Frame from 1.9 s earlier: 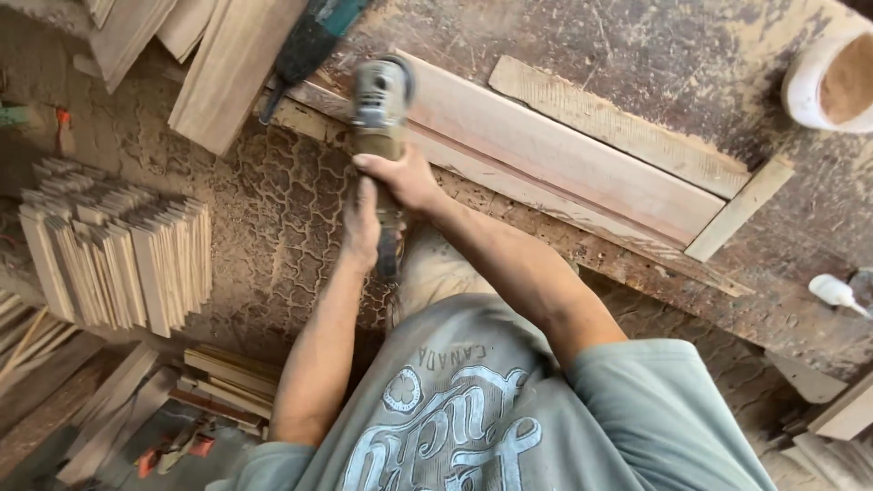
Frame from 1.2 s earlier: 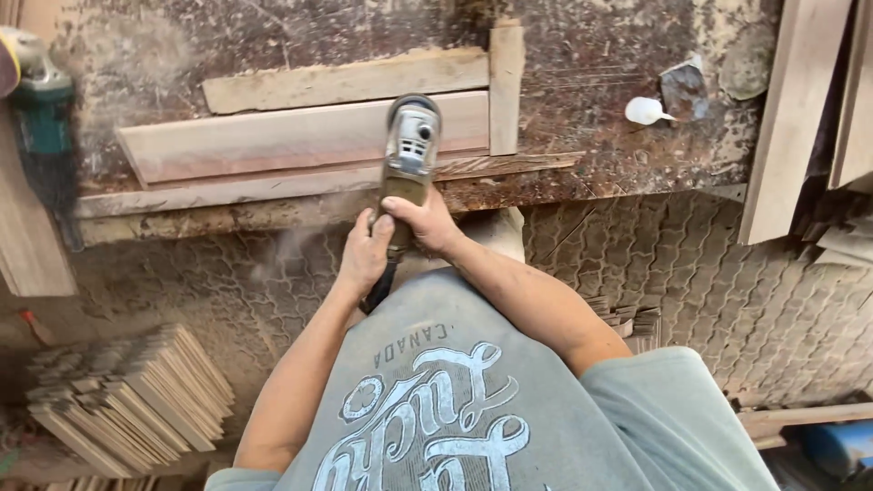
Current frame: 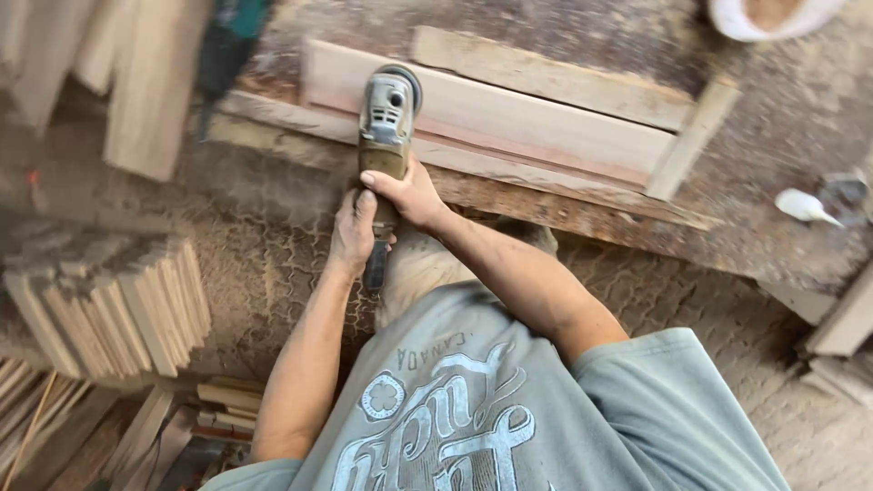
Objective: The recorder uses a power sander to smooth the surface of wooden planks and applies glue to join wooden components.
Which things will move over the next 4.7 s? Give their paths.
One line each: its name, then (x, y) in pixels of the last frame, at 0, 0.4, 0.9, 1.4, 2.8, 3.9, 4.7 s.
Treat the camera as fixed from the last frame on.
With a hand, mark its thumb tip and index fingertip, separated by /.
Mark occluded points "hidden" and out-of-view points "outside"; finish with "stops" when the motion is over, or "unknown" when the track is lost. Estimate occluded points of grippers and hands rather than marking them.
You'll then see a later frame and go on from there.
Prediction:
olive and silver power sander: (385, 147) (631, 213) (442, 162) (329, 146) (319, 154) (582, 261) (243, 355)
left hand: (366, 191)/(377, 196) (605, 248)/(562, 229) (414, 213)/(407, 207) (328, 192)/(331, 181) (308, 206)/(325, 197) (580, 299)/(554, 279) (270, 352)/(249, 338)
right hand: (361, 177)/(373, 163) (604, 226)/(604, 213) (417, 195)/(422, 179) (304, 184)/(318, 160) (300, 195)/(318, 173) (561, 325)/(573, 285) (423, 113)/(434, 96)

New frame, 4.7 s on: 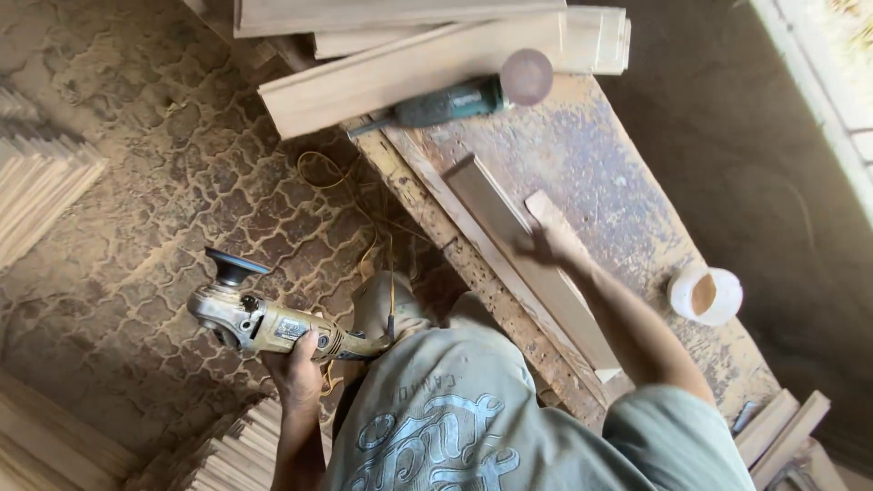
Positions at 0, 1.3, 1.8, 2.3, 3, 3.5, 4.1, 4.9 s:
olive and silver power sander: (273, 327) hidden hidden hidden (426, 368) (508, 302) (503, 266) (506, 336)
pale wooden plank with knots: (764, 427) (764, 427) outside outside (551, 273) (528, 248) (520, 252) (520, 252)
right hand: (515, 241)/(525, 236) (571, 405)/(572, 398) outside outside (563, 335)/(584, 309) (572, 330)/(590, 313) (455, 284)/(462, 268) (475, 380)/(458, 341)

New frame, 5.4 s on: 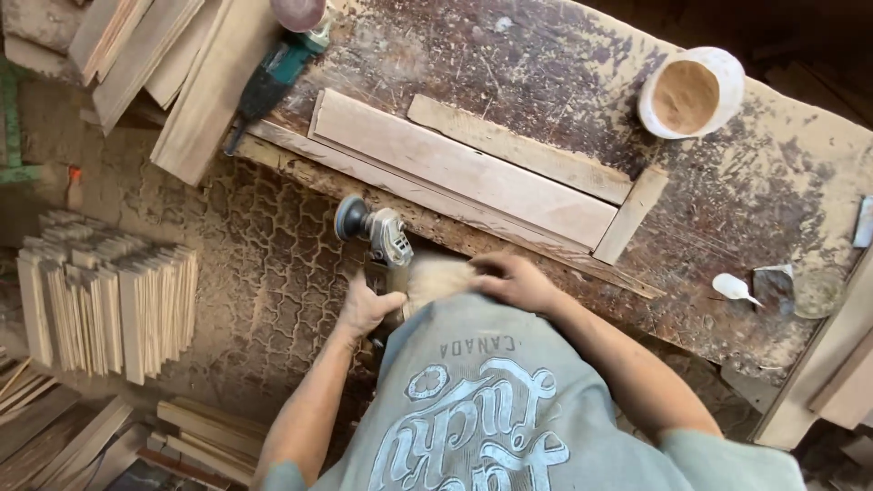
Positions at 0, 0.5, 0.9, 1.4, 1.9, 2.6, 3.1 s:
olive and silver power sander: (390, 251) (413, 195) (574, 264) (712, 232) (744, 279) (738, 256) (791, 255)
small white glue bottle: (730, 286) (730, 286) (730, 286) (727, 384) (668, 375) (447, 358) (462, 316)
left hand: (410, 299)/(391, 265) (416, 242)/(407, 203) (582, 306)/(569, 269) (731, 286)/(730, 256) (664, 384)/(680, 359) (466, 369)/(453, 369) (481, 326)/(467, 317)
right hand: (472, 286)/(471, 267) (510, 279)/(518, 263) (714, 303)/(776, 305) (721, 380)/(747, 379) (665, 379)/(688, 369) (630, 325)/(637, 337) (673, 305)/(684, 296)

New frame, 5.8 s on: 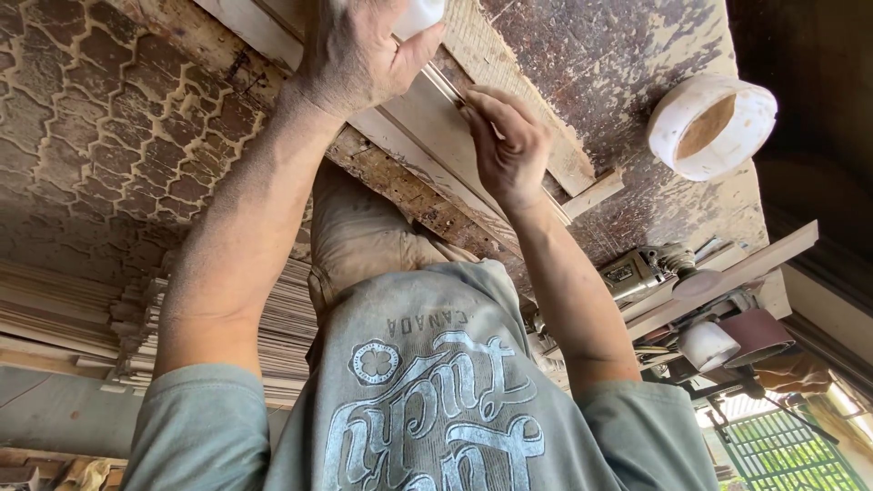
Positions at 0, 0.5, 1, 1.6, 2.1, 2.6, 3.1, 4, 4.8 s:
pale wooden plank with knots: (430, 116) (432, 126) (430, 126) (397, 93) (398, 94) (397, 93) (432, 118) (430, 118) (418, 120)
small white glue bottle: hidden hidden (416, 28) (413, 139) (417, 140) (413, 136) (423, 100) (447, 15) (448, 15)
right hand: (467, 110)/(467, 100) (475, 97)/(464, 83) (475, 115)/(461, 94) (478, 126)/(468, 121) (477, 127)/(477, 128) (479, 127)/(476, 125) (504, 130)/(503, 120) (700, 122)/(696, 122) (448, 107)/(463, 94)

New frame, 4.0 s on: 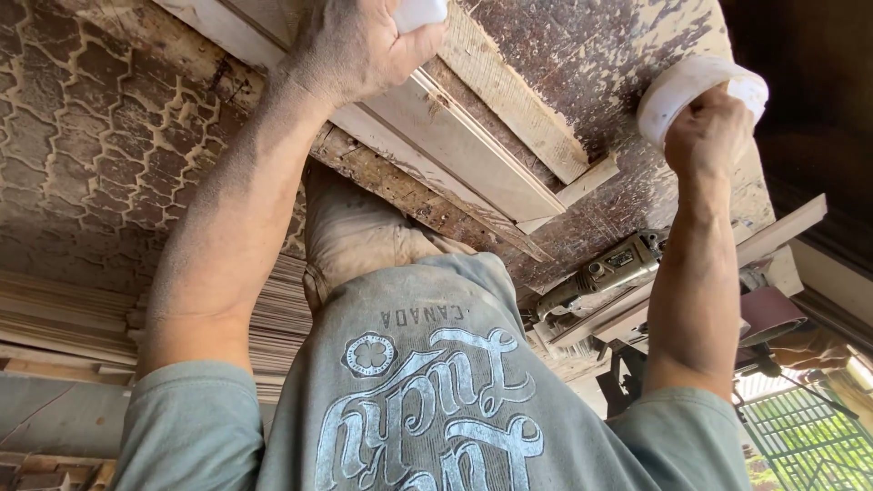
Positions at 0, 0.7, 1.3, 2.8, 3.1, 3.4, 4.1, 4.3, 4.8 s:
pale wooden plank with knots: (416, 116) (402, 119) (410, 122) (389, 92) (390, 91) (389, 89) (379, 69) stops
small white glue bottle: (420, 14) (423, 15) (425, 16) (393, 139) (393, 140) (393, 137) (399, 191) (384, 205) (295, 115)
right hand: (693, 103)/(690, 102) (429, 106)/(443, 91) (470, 127)/(474, 133) (491, 161)/(496, 147) (491, 159)/(497, 146) (492, 158)/(498, 147) (395, 237)/(405, 204) (385, 232)/(381, 215) (405, 243)/(420, 217)

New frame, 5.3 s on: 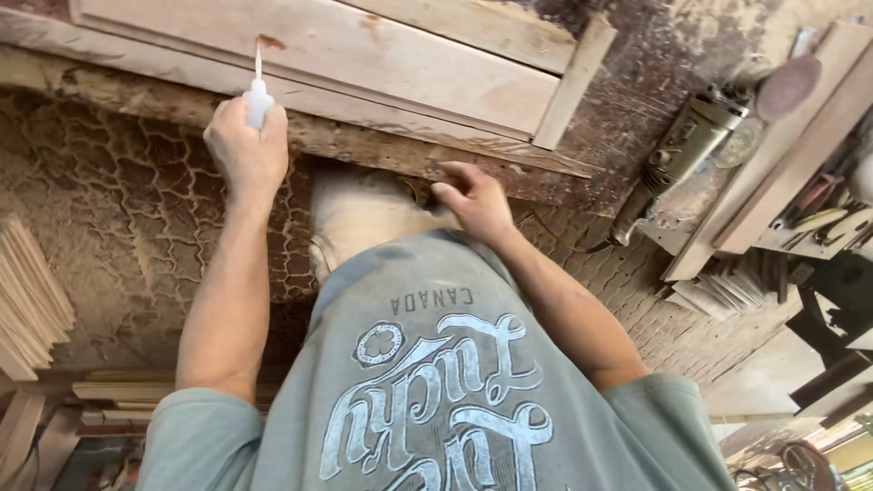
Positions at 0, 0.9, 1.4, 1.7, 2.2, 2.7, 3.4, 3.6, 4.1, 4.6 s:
olive and silver power sander: (692, 140) (692, 140) (704, 124) (674, 155) (327, 125) (258, 102) (366, 118) (371, 133) (122, 59) (372, 166)
small white glue bottle: (256, 106) (702, 188) stops
left hand: (279, 111)/(278, 121) (467, 210)/(448, 189) (469, 220)/(451, 198) (498, 223)/(479, 204) (381, 219)/(354, 178) (281, 192)/(300, 208) (334, 197)/(324, 214) (332, 195)/(321, 213) (152, 156)/(203, 203) (338, 244)/(331, 231)
right hand: (439, 192)/(443, 166) (675, 193)/(708, 197) (682, 117)/(734, 121) (648, 152)/(677, 130) (318, 169)/(309, 103) (223, 133)/(241, 98) (317, 136)/(321, 115) (323, 143)/(324, 125) (53, 95)/(72, 64) (320, 201)/(328, 164)

